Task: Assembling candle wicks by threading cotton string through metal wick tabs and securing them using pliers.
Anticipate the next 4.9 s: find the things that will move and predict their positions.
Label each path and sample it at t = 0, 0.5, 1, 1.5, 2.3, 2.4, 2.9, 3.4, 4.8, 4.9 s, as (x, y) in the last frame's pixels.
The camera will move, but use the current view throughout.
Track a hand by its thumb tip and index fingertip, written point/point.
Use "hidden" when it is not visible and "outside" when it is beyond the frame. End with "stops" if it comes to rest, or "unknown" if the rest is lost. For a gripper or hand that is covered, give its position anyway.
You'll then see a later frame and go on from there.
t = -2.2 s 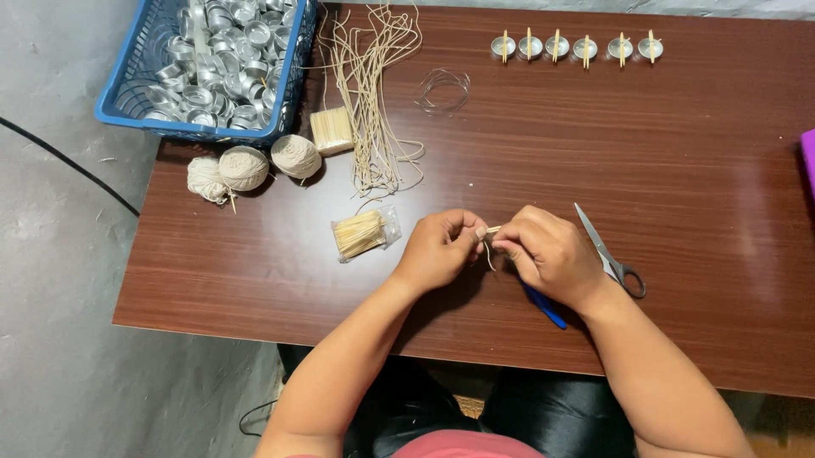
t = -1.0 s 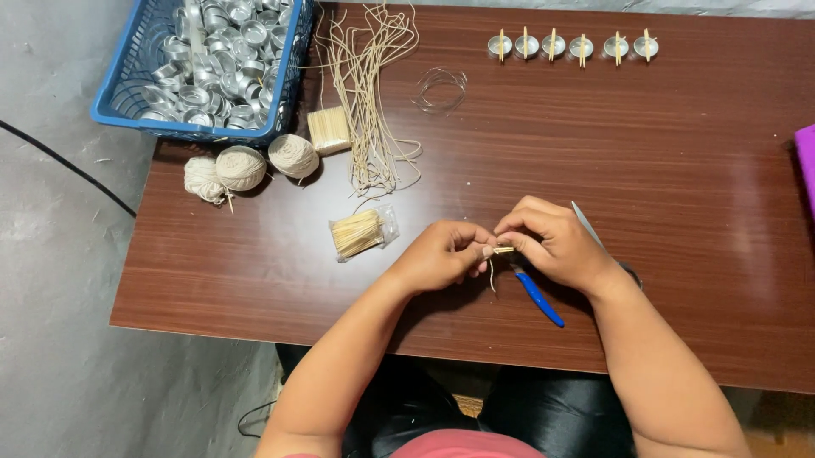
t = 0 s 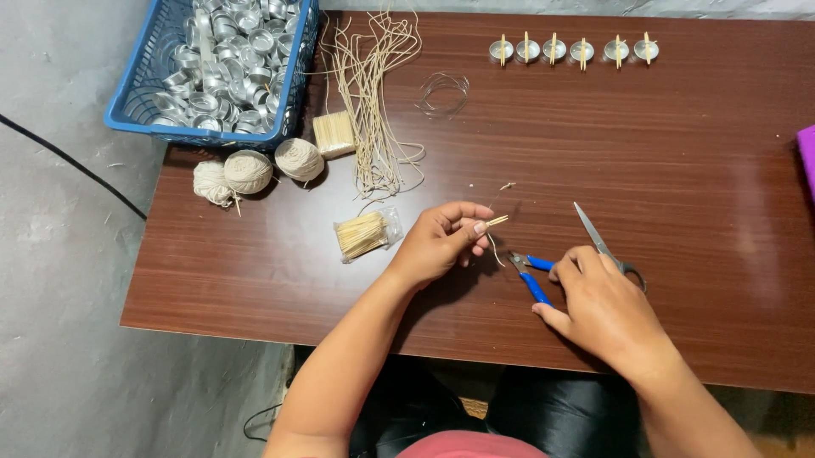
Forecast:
wooden sticks with cotton wick: (488, 224) (486, 222) (496, 252) (494, 249) (496, 254) (497, 254) (496, 245) (505, 259) (508, 273) (508, 273)
blue-handled pliers: (535, 274) (571, 253) (547, 262) (547, 261) (541, 260) (542, 260) (548, 250) (528, 253) stops
single wooden stick with wire: (508, 186) (512, 180) (530, 220) (526, 221) (528, 226) (530, 229) stops
left hand: (484, 227)/(493, 217) (483, 224)/(487, 223) (497, 248)/(495, 257) (492, 244)/(492, 253) (496, 256)/(496, 255) (495, 255)/(496, 254) (492, 243)/(494, 244) (501, 260)/(503, 252) (506, 270)/(504, 270) (506, 270)/(504, 270)
right hand: (538, 313)/(559, 282) (581, 268)/(566, 274) (559, 272)/(540, 275) (559, 270)/(542, 280) (552, 269)/(567, 286) (551, 266)/(565, 285) (547, 254)/(561, 269) (525, 272)/(536, 251) (520, 279)/(519, 277) (520, 279)/(515, 276)

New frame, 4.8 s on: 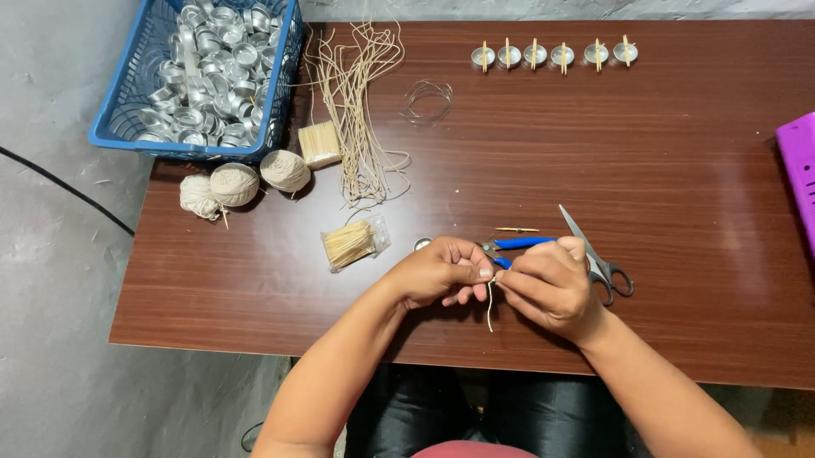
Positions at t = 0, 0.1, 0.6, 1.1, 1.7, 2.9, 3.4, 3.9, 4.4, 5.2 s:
wooden sticks with cotton wick: (492, 279) (491, 278) (492, 247) (503, 263) (497, 257) (461, 225) (462, 225) (456, 222) (460, 222) (466, 231)
black-handled scissors: (596, 261) (596, 261) (596, 261) (596, 261) (596, 261) (599, 265) (573, 279) (535, 268) (530, 297) (499, 299)
left hand: (490, 275)/(488, 275) (490, 276)/(488, 276) (487, 247)/(489, 243) (498, 262)/(501, 265) (491, 259)/(494, 267) (458, 234)/(459, 238) (461, 234)/(460, 236) (454, 230)/(459, 227) (456, 240)/(458, 225) (460, 243)/(462, 234)
right hand: (501, 284)/(500, 283) (502, 284)/(497, 281) (526, 258)/(523, 250) (510, 264)/(510, 266) (511, 263)/(511, 270) (610, 296)/(621, 265) (582, 301)/(587, 291) (588, 295)/(546, 271) (529, 332)/(509, 296) (505, 334)/(482, 307)

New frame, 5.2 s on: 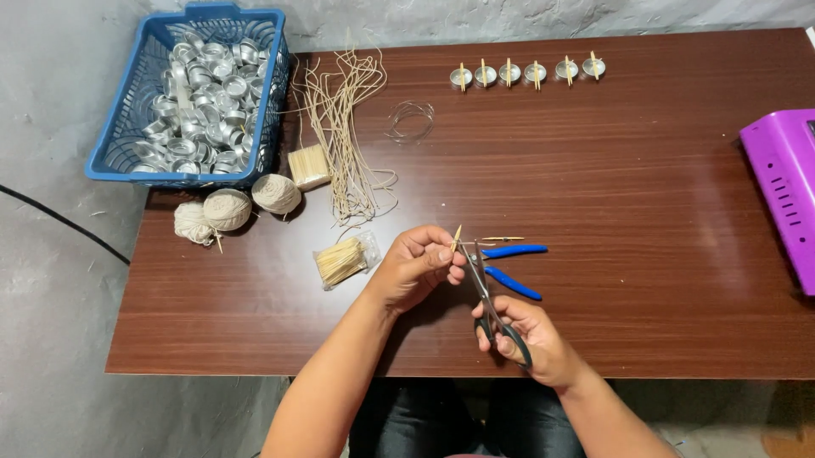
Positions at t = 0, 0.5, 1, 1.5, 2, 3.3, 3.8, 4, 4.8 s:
wooden sticks with cotton wick: (455, 243) (456, 245) (456, 244) (454, 243) (454, 242) (462, 250) (477, 251) (469, 250) (486, 257)
black-handled scissors: (489, 307) (490, 311) (490, 310) (491, 309) (491, 309) (572, 250) (566, 244) stops
left hand: (449, 255)/(451, 247) (455, 256)/(456, 252) (454, 255)/(457, 253) (453, 255)/(456, 253) (452, 254)/(455, 252) (455, 260)/(456, 250) (473, 259)/(471, 247) (467, 252)/(466, 244) (478, 260)/(482, 260)
right hand: (497, 341)/(474, 317) (492, 340)/(474, 318) (492, 339)/(475, 317) (494, 339)/(477, 317) (494, 339)/(478, 317) (583, 275)/(594, 263) (520, 259)/(513, 242) (485, 254)/(471, 245) (491, 261)/(487, 259)

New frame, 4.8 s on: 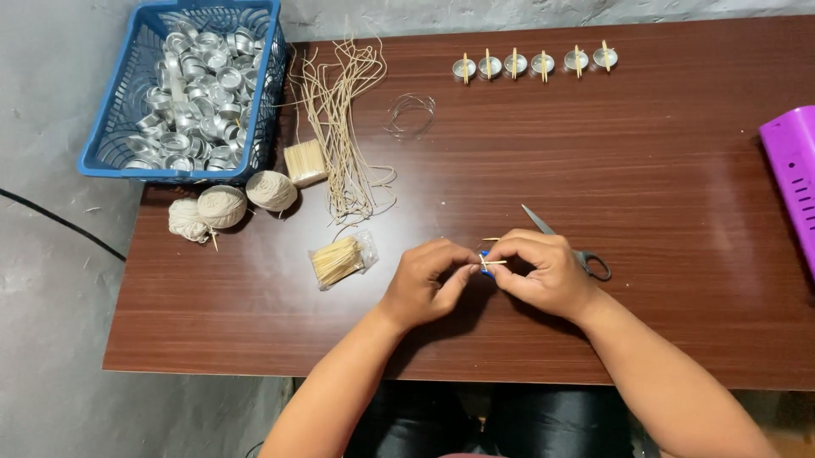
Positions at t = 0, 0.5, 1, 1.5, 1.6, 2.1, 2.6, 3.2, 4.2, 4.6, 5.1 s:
wooden sticks with cotton wick: (485, 262) (482, 270) (481, 288) (481, 287) (481, 289) (475, 262) (473, 258) (477, 261) (480, 264) stops
left hand: (476, 265)/(481, 265) (477, 273)/(480, 273) (479, 284)/(479, 286) (479, 284)/(479, 284) (478, 286)/(478, 285) (466, 259)/(468, 258) (465, 255)/(466, 253) (470, 261)/(473, 257) (472, 263)/(473, 261) (474, 266)/(475, 264) (478, 266)/(479, 266)
right hand: (490, 266)/(486, 263) (491, 285)/(483, 272) (494, 311)/(488, 289) (492, 312)/(494, 294) (492, 314)/(493, 295) (486, 279)/(485, 266) (487, 263)/(485, 254) (487, 266)/(485, 259) (484, 268)/(481, 264) (482, 269)/(481, 266) (484, 260)/(483, 257)

